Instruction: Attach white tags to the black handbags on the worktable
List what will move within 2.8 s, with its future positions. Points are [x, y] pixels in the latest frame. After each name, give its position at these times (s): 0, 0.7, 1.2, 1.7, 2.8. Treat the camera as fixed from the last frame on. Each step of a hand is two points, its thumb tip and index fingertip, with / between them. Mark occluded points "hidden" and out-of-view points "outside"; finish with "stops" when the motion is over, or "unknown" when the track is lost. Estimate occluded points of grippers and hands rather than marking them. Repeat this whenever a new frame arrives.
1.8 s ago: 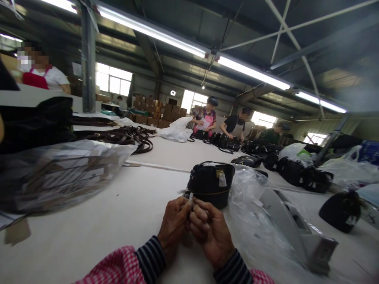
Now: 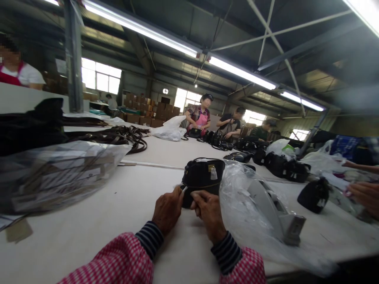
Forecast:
black handbag with gold clasp: [203, 180] [203, 180] [204, 182] [201, 181] [192, 183]
left hand: [181, 193]/[182, 200] [189, 192]/[185, 203] [187, 190]/[182, 198] [185, 194]/[182, 181] [171, 174]/[168, 171]
right hand: [192, 192]/[190, 197] [185, 186]/[189, 197] [211, 213]/[207, 212] [224, 167]/[217, 159] [206, 180]/[206, 175]

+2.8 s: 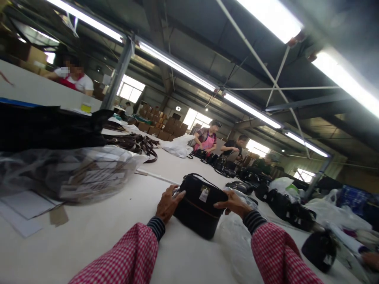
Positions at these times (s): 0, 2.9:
right hand: [216, 204]/[214, 200] [244, 189]/[242, 181]

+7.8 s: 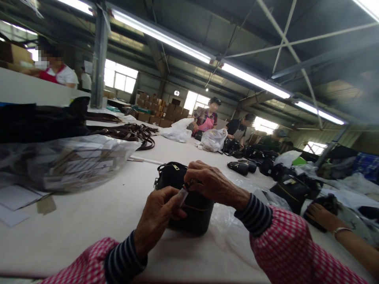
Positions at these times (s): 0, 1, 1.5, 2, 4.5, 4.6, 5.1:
small white tag: [182, 196] [183, 197] [184, 195] [184, 195] [190, 189] [192, 190] [188, 187]
left hand: [187, 192]/[186, 202] [188, 196]/[184, 201] [188, 194]/[183, 198] [188, 195]/[183, 198] [190, 178]/[184, 182] [192, 178]/[188, 183] [193, 186]/[189, 183]
right hand: [191, 184]/[189, 187] [189, 184]/[185, 183] [189, 183]/[185, 180] [190, 183]/[186, 180] [195, 190]/[196, 183] [195, 188]/[196, 182] [192, 186]/[189, 188]

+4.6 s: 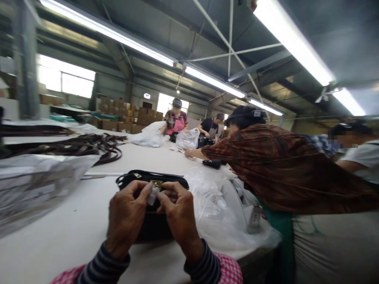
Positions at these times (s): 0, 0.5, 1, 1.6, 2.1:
black handbag with gold clasp: [153, 205] [145, 208] [146, 208] [138, 228] [140, 226]
small white tag: [153, 196] [149, 194] [149, 192] [124, 207] [129, 204]
left hand: [152, 183]/[150, 189] [152, 191]/[151, 188] [150, 189]/[146, 193] [128, 201]/[129, 202] [130, 198]/[131, 200]
right hand: [153, 193]/[157, 186] [152, 191]/[150, 193] [164, 172]/[159, 175] [152, 183]/[149, 193] [154, 184]/[144, 181]

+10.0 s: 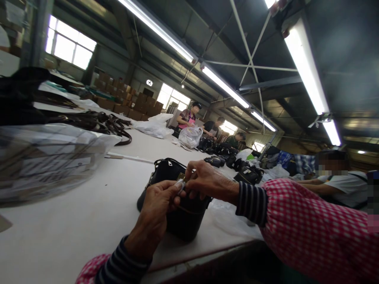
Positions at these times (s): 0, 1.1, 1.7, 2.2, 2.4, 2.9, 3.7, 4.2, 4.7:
black handbag with gold clasp: [175, 200] [185, 200] [187, 202] [186, 200] [177, 196] [194, 203] [187, 194] [191, 197] [184, 198]
small white tag: [179, 185] [177, 187] [178, 184] [175, 187] [177, 186] [179, 184] [181, 186] [180, 187] [200, 190]
right hand: [189, 188]/[186, 180] [186, 188]/[188, 188] [189, 181]/[185, 179] [186, 188]/[188, 194] [187, 190]/[186, 193] [207, 184]/[202, 172] [205, 198]/[200, 178] [212, 196]/[209, 175] unknown

